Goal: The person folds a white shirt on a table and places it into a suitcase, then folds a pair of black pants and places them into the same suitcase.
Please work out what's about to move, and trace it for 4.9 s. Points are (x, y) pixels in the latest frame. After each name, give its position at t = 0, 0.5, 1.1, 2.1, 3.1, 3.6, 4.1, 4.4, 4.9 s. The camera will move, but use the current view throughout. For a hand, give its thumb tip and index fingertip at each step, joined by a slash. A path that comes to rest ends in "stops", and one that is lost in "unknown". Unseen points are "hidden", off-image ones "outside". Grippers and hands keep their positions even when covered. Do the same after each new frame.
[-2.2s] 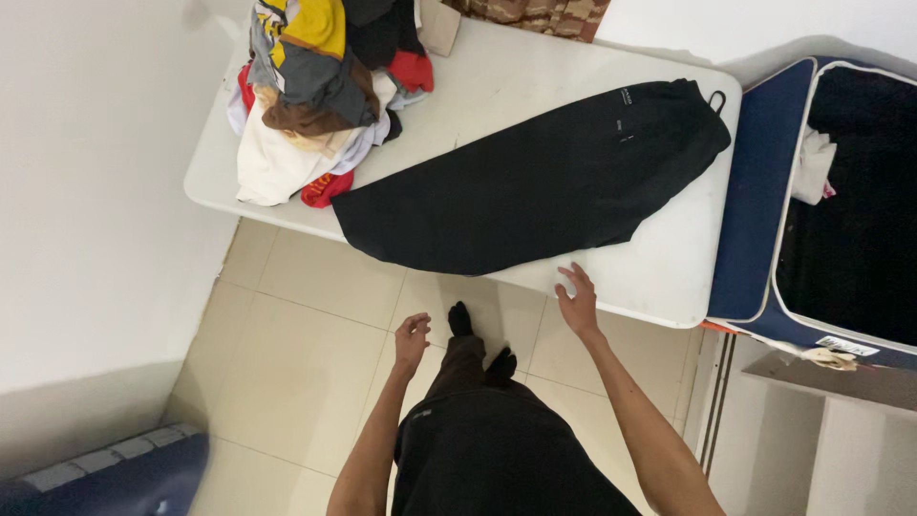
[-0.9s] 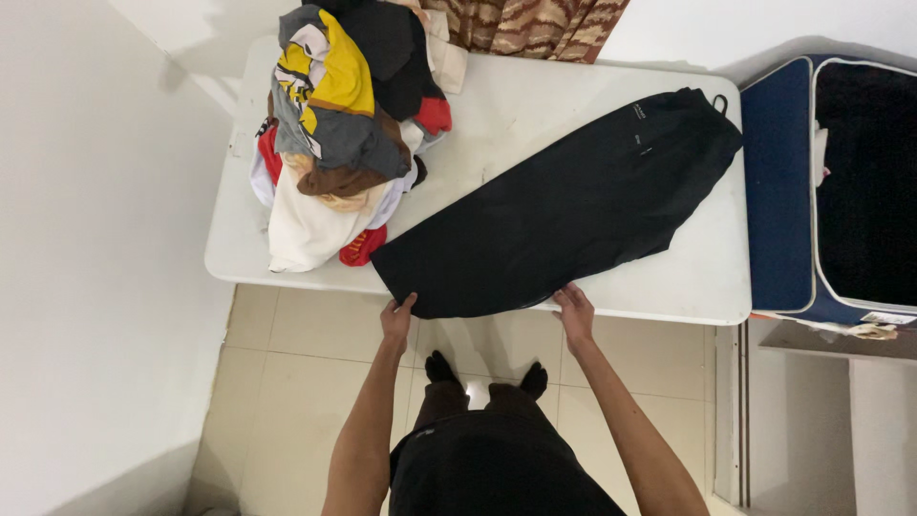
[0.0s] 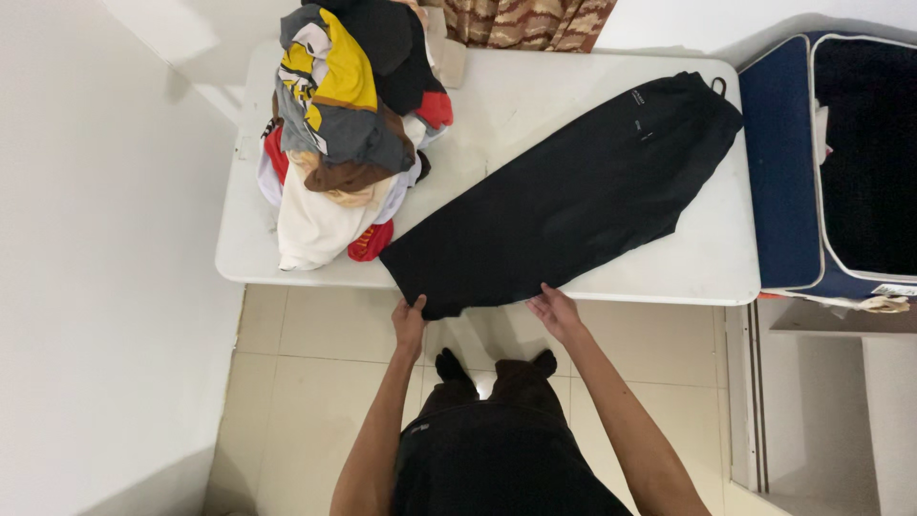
black pants: (565, 201) (566, 208) (558, 215) (533, 229) (509, 243) (543, 226) (546, 228) (550, 224) (554, 223)
left hand: (423, 296)/(424, 293) (432, 295)/(440, 296) (413, 300)/(413, 297) (377, 314)/(384, 313) (397, 242)/(389, 236) (511, 209)/(476, 208) (608, 184)/(573, 170) (647, 171)/(623, 149) (655, 181)/(618, 164)
right hand: (541, 283)/(538, 287) (517, 289)/(515, 292) (581, 267)/(583, 267) (634, 247)/(632, 266) (591, 249)/(586, 231) (656, 192)/(653, 181) (664, 197)/(662, 183) (667, 193)/(667, 180) (674, 190)/(660, 188)

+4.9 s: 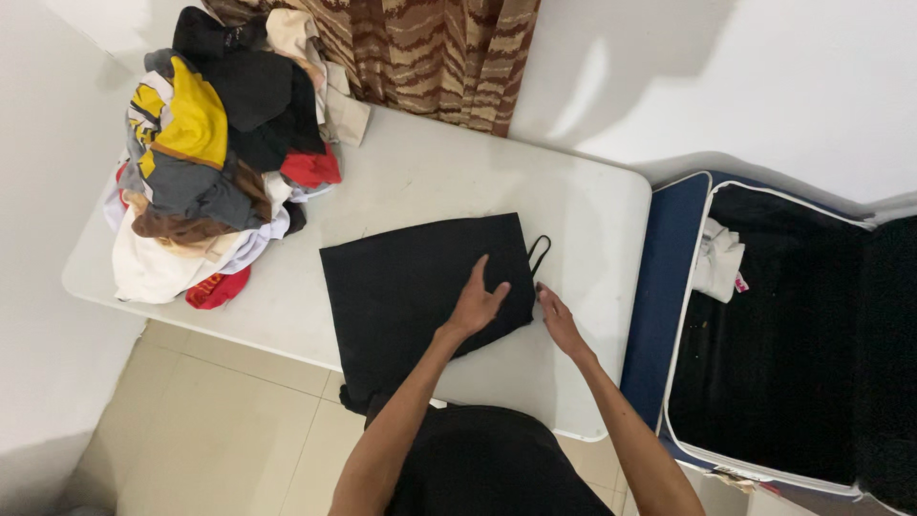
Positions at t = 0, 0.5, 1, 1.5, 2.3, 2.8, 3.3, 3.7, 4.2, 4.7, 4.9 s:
black pants: (421, 298) (429, 296) (456, 311) (461, 315) (462, 316) (464, 317) (463, 317) (465, 310) (468, 312) (462, 316) (458, 315)
left hand: (506, 286)/(482, 258) (400, 393)/(381, 351) (377, 378)/(371, 338) (401, 404)/(394, 350) (411, 397)/(394, 351) (399, 367)/(398, 330) (396, 372)/(388, 334) (400, 343)/(390, 311) (412, 344)/(396, 299) (408, 338)/(392, 296) (420, 308)/(412, 265)
right hand: (543, 293)/(540, 285) (522, 300)/(538, 286) (534, 349)/(551, 355) (479, 358)/(488, 340) (513, 367)/(527, 339) (464, 372)/(478, 335) (513, 357)/(530, 324) (516, 345)/(530, 323) (456, 326)/(459, 301) (518, 314)/(535, 288) (477, 310)/(494, 279)

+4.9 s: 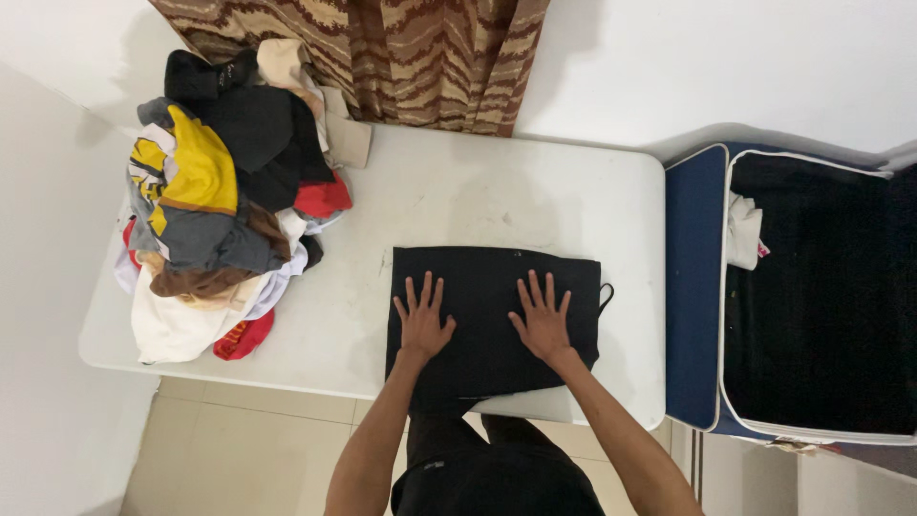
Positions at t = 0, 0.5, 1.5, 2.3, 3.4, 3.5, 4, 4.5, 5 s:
left hand: (451, 321)/(436, 278) (474, 320)/(462, 270) (414, 262)/(414, 253) (409, 265)/(399, 241) (463, 326)/(441, 292) (463, 325)/(441, 291) (488, 356)/(473, 328) (416, 358)/(399, 337) (405, 352)/(386, 346)
right hand: (510, 313)/(522, 280) (508, 320)/(514, 275) (589, 278)/(584, 261) (584, 257)/(584, 255) (547, 306)/(556, 271) (546, 304)/(556, 270) (513, 345)/(513, 314) (562, 337)/(565, 305) (580, 322)/(602, 300)

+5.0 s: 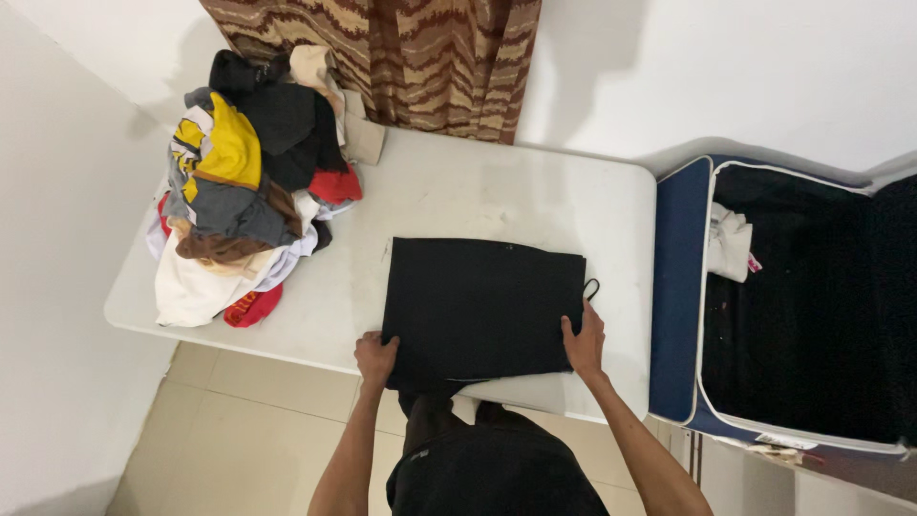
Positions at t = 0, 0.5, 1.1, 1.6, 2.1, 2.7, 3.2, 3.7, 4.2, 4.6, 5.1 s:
black pants: (483, 310) (474, 315) (475, 310) (504, 317) (518, 311) (532, 319) (530, 316) (532, 323) (563, 315) (564, 319) (556, 324)
left hand: (397, 337)/(380, 331) (395, 320)/(386, 316) (412, 314)/(409, 294) (439, 324)/(406, 281) (476, 321)/(465, 267) (567, 373)/(574, 312) (583, 380)/(587, 322) (494, 378)/(479, 349) (493, 340)/(483, 319) (498, 329)/(487, 325) (493, 313)/(481, 318)
right hand: (564, 318)/(586, 299) (552, 324)/(572, 312) (551, 323)/(565, 313) (581, 333)/(584, 301) (569, 332)/(571, 304) (589, 322)/(578, 305) (593, 310)/(580, 305) (567, 321)/(590, 311) (596, 334)/(607, 328) (597, 341)/(596, 338) (585, 351)/(587, 345)

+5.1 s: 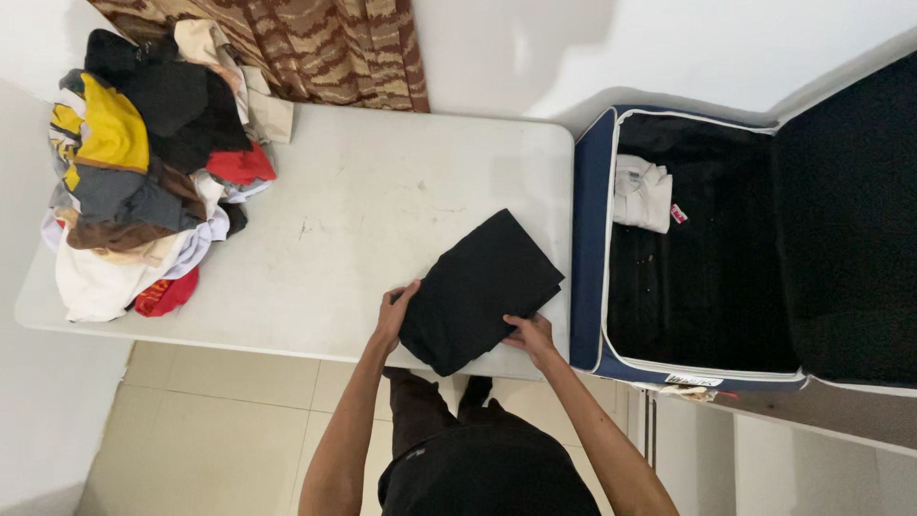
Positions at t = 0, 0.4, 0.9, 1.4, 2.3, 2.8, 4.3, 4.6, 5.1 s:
black pants: (479, 292) (472, 292) (459, 292) (454, 298) (459, 300) (465, 308) (481, 325) (482, 317) (544, 276)
left hand: (414, 287)/(406, 294) (400, 287)/(394, 290) (441, 303)/(421, 273) (456, 321)/(420, 284) (421, 315)/(385, 289) (423, 316)/(370, 308) (455, 339)/(454, 341) (464, 331)/(463, 332) (537, 298)/(532, 289)
right hand: (506, 316)/(513, 311) (498, 319)/(506, 317) (496, 298)/(500, 282) (465, 312)/(458, 280) (471, 292)/(474, 259) (499, 297)/(512, 272) (535, 333)/(537, 309) (527, 321)/(529, 290) (603, 277)/(600, 240)

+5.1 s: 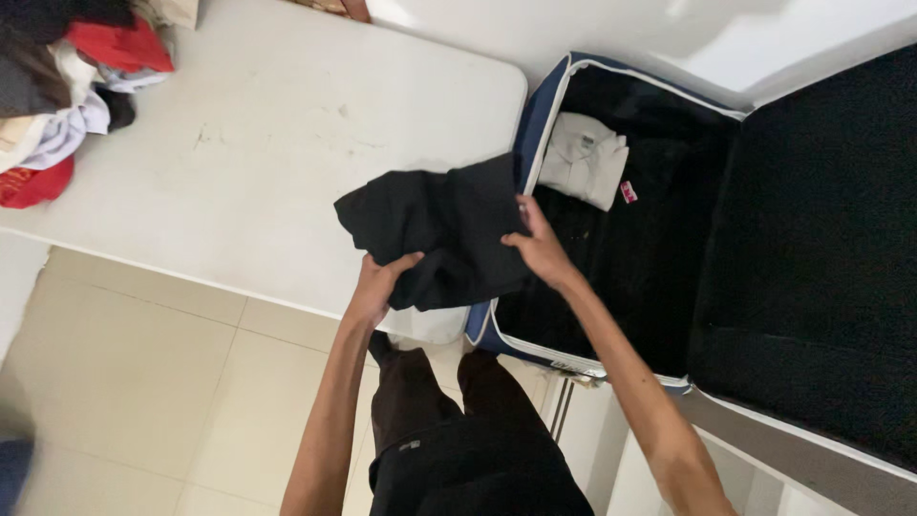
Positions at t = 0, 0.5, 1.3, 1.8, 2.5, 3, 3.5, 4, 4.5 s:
black pants: (437, 232) (568, 237) (528, 257) (539, 238) (533, 254) stops
left hand: (418, 256)/(419, 245) (557, 277)/(538, 264) (525, 297)/(519, 324) (530, 243)/(510, 222) (502, 278)/(482, 248) (519, 278)/(509, 237) (534, 275)/(530, 230) (531, 274)/(526, 229) (529, 264)/(512, 243)
right hand: (506, 240)/(510, 199) (625, 228)/(620, 198) (566, 210)/(546, 187) (561, 224)/(564, 205) (556, 263)/(571, 238) (552, 273)/(565, 235) stops

